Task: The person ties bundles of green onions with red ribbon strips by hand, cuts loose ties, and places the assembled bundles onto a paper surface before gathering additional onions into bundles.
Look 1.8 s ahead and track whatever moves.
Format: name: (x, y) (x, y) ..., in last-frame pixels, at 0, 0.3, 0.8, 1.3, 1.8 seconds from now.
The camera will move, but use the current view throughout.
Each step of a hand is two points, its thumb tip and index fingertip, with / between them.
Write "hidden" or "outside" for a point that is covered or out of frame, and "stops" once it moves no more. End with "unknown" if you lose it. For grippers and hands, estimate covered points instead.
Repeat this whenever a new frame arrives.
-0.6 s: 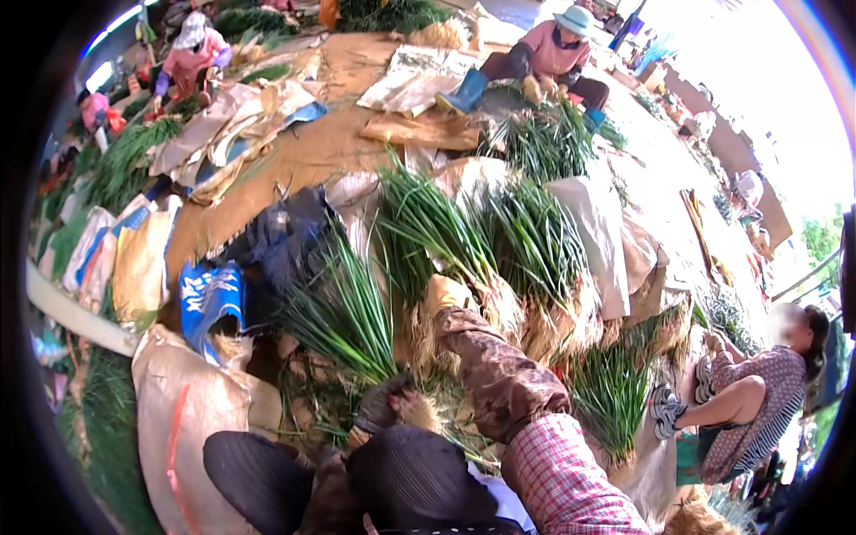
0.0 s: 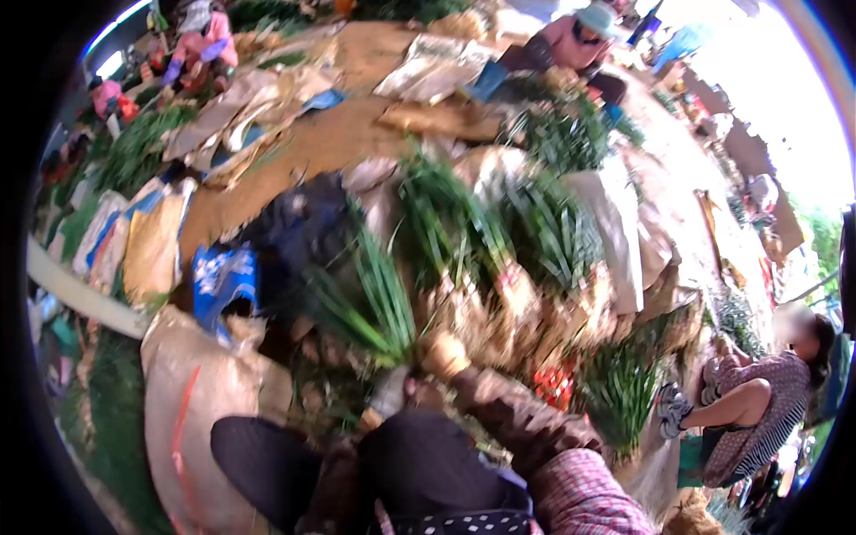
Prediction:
bunch of green onions: (377, 321) (377, 327) (351, 327) (360, 327) (364, 330)
single green onion stalk: hidden hidden hidden (424, 267) (407, 283)
left hand: (411, 361)/(414, 376) (412, 358)/(418, 360) (387, 351)/(393, 341) (405, 359)/(408, 354) (411, 360)/(410, 367)
right hand: (420, 351)/(418, 347) (435, 337)/(429, 341) (451, 377)/(457, 370) (437, 335)/(439, 335) (416, 339)/(417, 338)

